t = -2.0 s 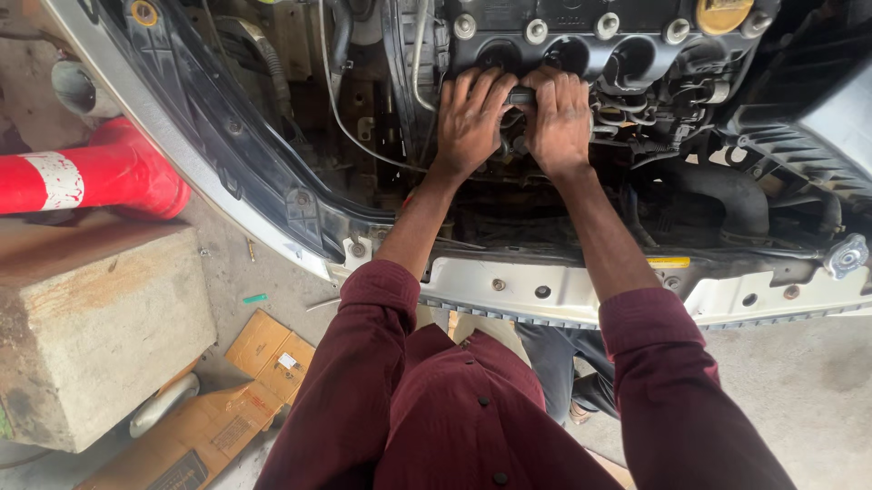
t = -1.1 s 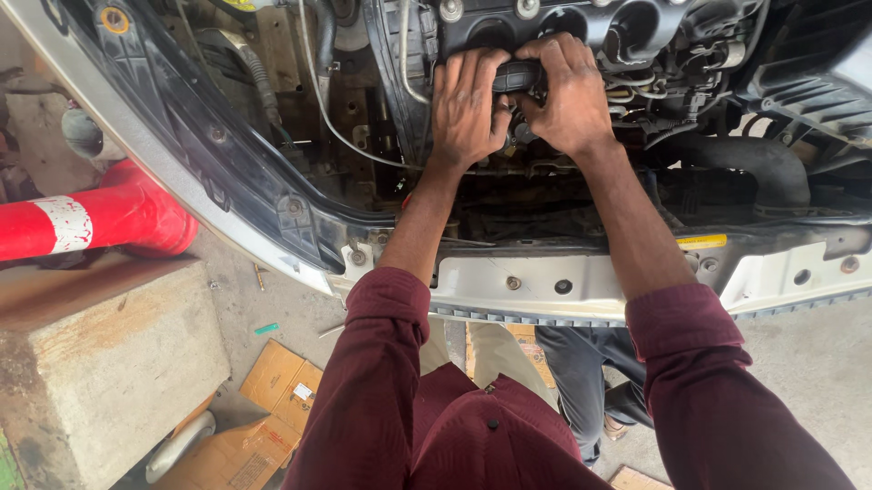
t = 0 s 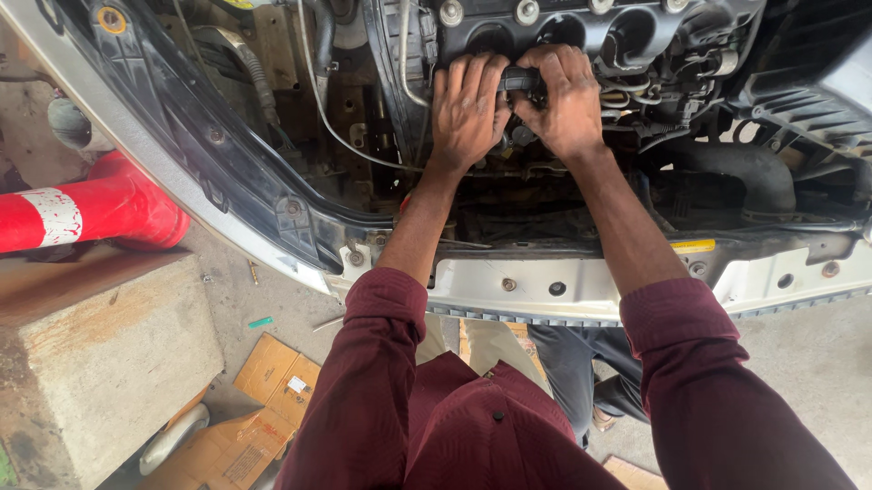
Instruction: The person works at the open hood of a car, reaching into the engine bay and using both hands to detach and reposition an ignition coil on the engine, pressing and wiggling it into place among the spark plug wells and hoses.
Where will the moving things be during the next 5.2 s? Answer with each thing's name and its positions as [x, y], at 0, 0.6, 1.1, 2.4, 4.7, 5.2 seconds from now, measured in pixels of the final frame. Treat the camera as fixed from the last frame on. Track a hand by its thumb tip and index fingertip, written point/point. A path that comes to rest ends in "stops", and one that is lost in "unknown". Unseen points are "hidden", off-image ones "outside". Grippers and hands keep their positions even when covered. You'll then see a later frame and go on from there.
left hand: [496, 94]/[500, 59] [497, 92]/[504, 64] [490, 102]/[502, 58] [506, 92]/[507, 72] [521, 101]/[516, 113] unknown
right hand: [520, 94]/[527, 65] [528, 85]/[530, 62] [534, 99]/[534, 69] [509, 96]/[529, 76] [557, 91]/[553, 113] unknown

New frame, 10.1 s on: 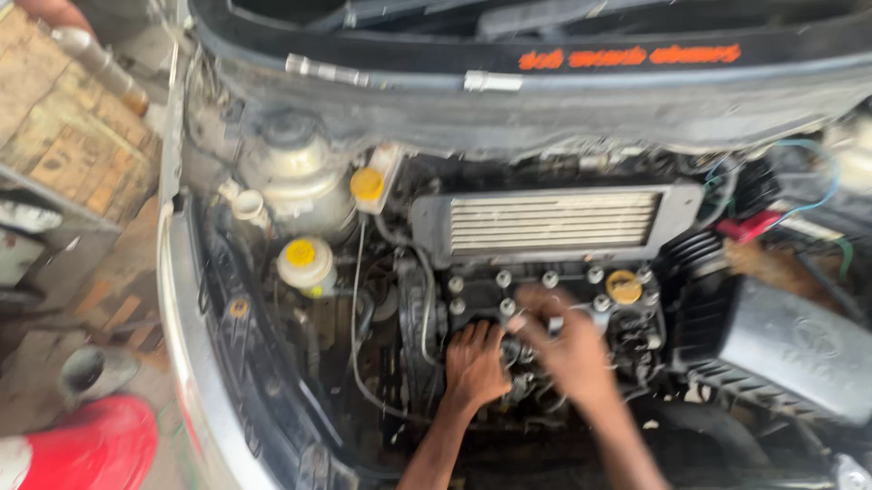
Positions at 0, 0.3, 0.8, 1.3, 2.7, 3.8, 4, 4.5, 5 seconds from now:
left hand: [500, 357]/[496, 331] [508, 356]/[496, 336] [508, 358]/[494, 338] [512, 365]/[498, 339] [494, 361]/[496, 346] [497, 357]/[497, 341] [501, 360]/[498, 342] [512, 361]/[495, 346] [509, 358]/[494, 351]
right hand: [518, 332]/[528, 306] [634, 365]/[622, 297] [650, 427]/[632, 334] [687, 432]/[667, 318] [509, 359]/[515, 343] [512, 370]/[515, 336] [511, 372]/[515, 339] [512, 372]/[511, 343] [513, 367]/[511, 344]

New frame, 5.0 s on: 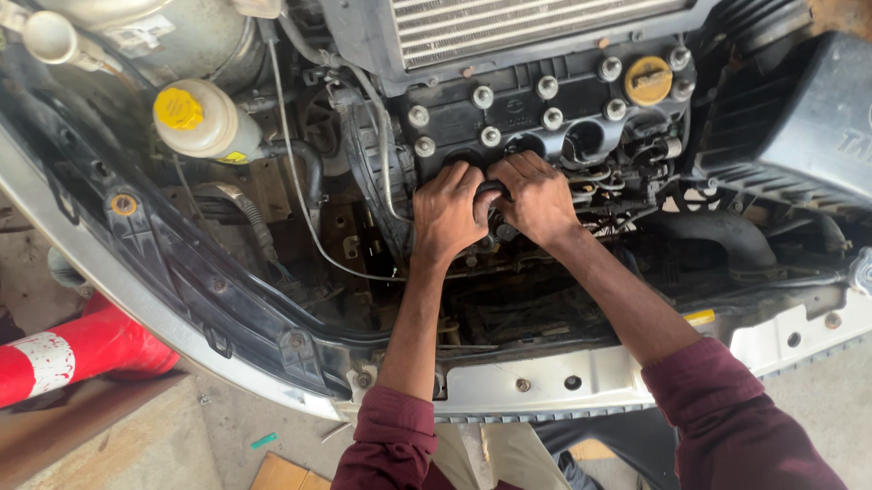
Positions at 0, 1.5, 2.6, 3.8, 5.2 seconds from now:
left hand: [493, 190]/[475, 185] [469, 187]/[472, 177] [482, 195]/[475, 190] [481, 191]/[478, 181] [491, 194]/[474, 191]
right hand: [499, 198]/[495, 174] [487, 215]/[492, 173] [490, 198]/[501, 184] [493, 210]/[498, 179] [491, 204]/[492, 178]

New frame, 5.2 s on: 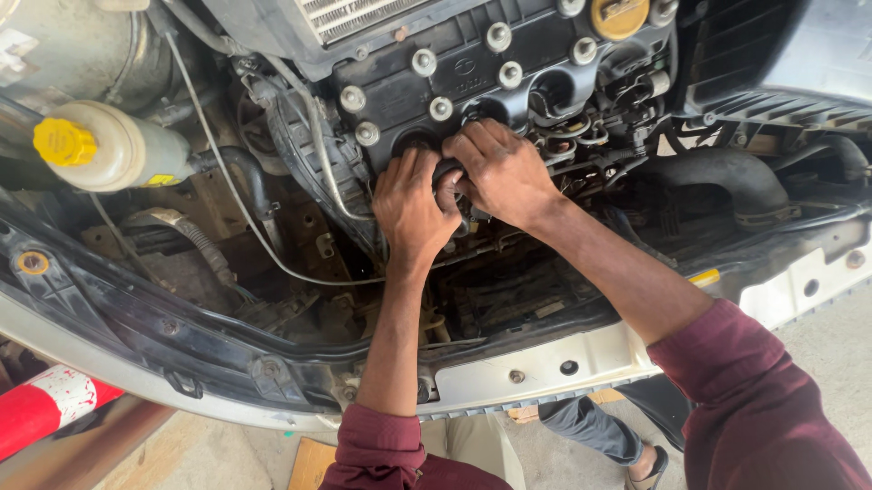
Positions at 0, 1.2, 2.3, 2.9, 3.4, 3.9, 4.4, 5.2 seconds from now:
black ribbed rubber bulb with hose: [448, 166] [463, 145] [455, 150] [463, 136] [465, 150] [452, 152] [459, 157] [452, 138]
left hand: [456, 167]/[436, 167] [462, 151]/[446, 141] [452, 166]/[448, 160] [448, 145]/[445, 141] [454, 155]/[442, 129] [448, 166]/[439, 124] [438, 171]/[454, 126] [457, 159]/[442, 134]
right hand: [458, 178]/[452, 151] [465, 167]/[466, 131] [456, 160]/[463, 142] [469, 173]/[482, 128] [464, 155]/[477, 128] [468, 177]/[468, 115] [479, 178]/[466, 121] [457, 138]/[457, 125]

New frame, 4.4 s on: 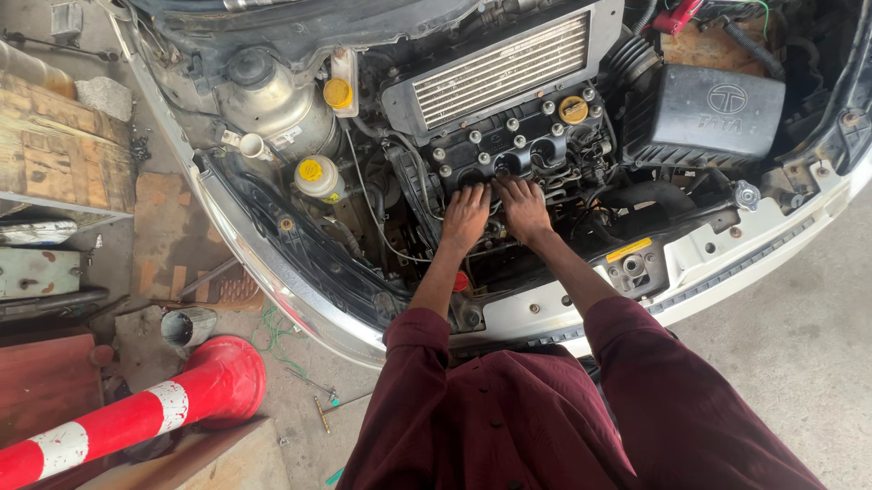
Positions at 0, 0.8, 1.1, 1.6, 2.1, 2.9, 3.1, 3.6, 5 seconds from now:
left hand: [480, 202]/[489, 175] [491, 197]/[482, 183] [484, 190]/[484, 180] [483, 173]/[483, 174] [494, 186]/[483, 189] [491, 195]/[485, 185] [490, 198]/[481, 191] [488, 194]/[481, 193] [477, 197]/[482, 177]
right hand: [505, 210]/[495, 175] [491, 185]/[490, 178] [494, 185]/[491, 177] [488, 180]/[486, 170] [495, 211]/[490, 186] stops

